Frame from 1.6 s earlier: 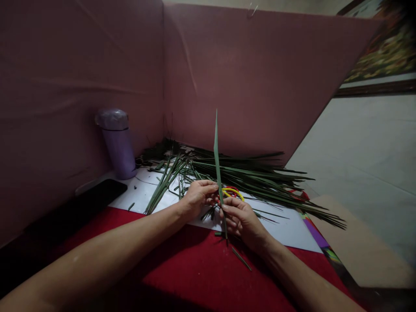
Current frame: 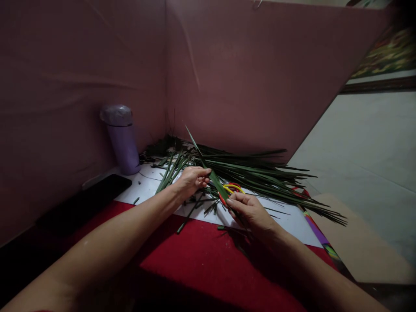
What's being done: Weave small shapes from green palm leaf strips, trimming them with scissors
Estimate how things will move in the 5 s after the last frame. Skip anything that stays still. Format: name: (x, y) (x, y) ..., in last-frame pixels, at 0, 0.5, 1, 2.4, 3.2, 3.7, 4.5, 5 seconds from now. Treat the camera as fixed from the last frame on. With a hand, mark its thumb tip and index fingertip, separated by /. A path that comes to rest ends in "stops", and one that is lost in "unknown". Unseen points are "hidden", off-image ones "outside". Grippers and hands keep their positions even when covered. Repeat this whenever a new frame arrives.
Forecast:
green palm leaf strip: (216, 183) (232, 207) (237, 215) (240, 211) (215, 174) (212, 170) (206, 168) (209, 170)
left hand: (213, 171)/(209, 173) (198, 161)/(194, 162) (196, 154)/(198, 162) (203, 159)/(208, 169) (220, 179)/(218, 181) (219, 176)/(214, 180) (212, 174)/(211, 178) (214, 177)/(213, 178)
right hand: (226, 201)/(233, 210) (272, 256)/(282, 270) (265, 256)/(274, 277) (256, 252)/(267, 275) (219, 194)/(220, 203) (230, 182)/(228, 190) (237, 186)/(234, 190) (239, 189)/(233, 186)

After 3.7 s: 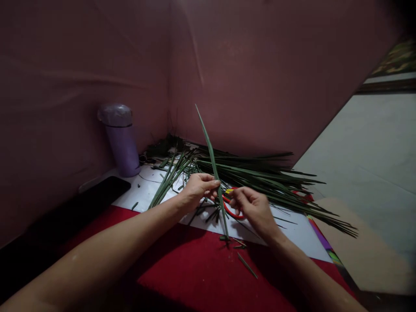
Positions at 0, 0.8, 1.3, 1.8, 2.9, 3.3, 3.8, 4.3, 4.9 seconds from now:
green palm leaf strip: (216, 175) (210, 172) (212, 175) (214, 175) (221, 179) (219, 189) stops
small red-handled scissors: hidden (236, 189) (238, 191) (244, 195) (230, 204) (226, 208) stops
right hand: (235, 190)/(232, 197) (242, 192)/(238, 196) (243, 194)/(237, 191) (249, 196)/(245, 194) (222, 207)/(227, 201) (222, 214)/(225, 206) (222, 215)/(226, 207) (222, 210)/(225, 210) (222, 210)/(223, 208)

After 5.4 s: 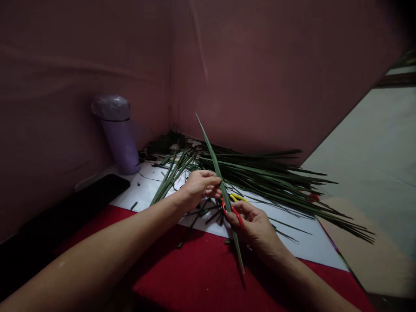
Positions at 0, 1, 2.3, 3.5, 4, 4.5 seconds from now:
green palm leaf strip: (225, 194) (227, 198) (228, 202) (234, 216) stops
left hand: (223, 181)/(218, 181) (225, 184)/(222, 185) (226, 184)/(223, 186) (230, 190)/(227, 192) (224, 184)/(222, 187) (226, 187)/(224, 188)

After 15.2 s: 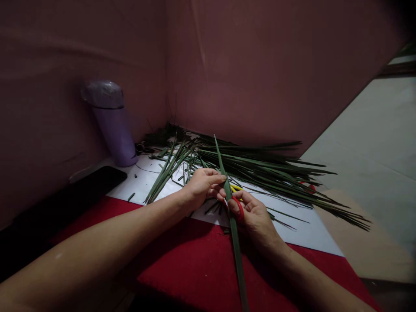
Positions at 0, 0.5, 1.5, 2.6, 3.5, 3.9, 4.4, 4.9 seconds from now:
green palm leaf strip: (233, 220) (233, 220) (240, 227) (228, 213) (229, 207) (209, 181) (230, 171) (225, 169)
small red-handled scissors: (237, 204) (238, 204) (234, 199) (232, 202) (233, 200) (227, 203) (242, 198) (241, 198)
left hand: (228, 178)/(224, 181) (229, 181)/(225, 183) (231, 182)/(223, 184) (200, 153)/(200, 156) (222, 168)/(218, 173) (195, 148)/(194, 152) (236, 186)/(229, 190) (234, 182)/(227, 187)
right hand: (229, 200)/(231, 202) (229, 199)/(229, 201) (227, 203)/(231, 201) (226, 210)/(231, 203) (227, 207)/(232, 199) (221, 215)/(228, 206) (231, 200)/(237, 194) (232, 200)/(239, 193)

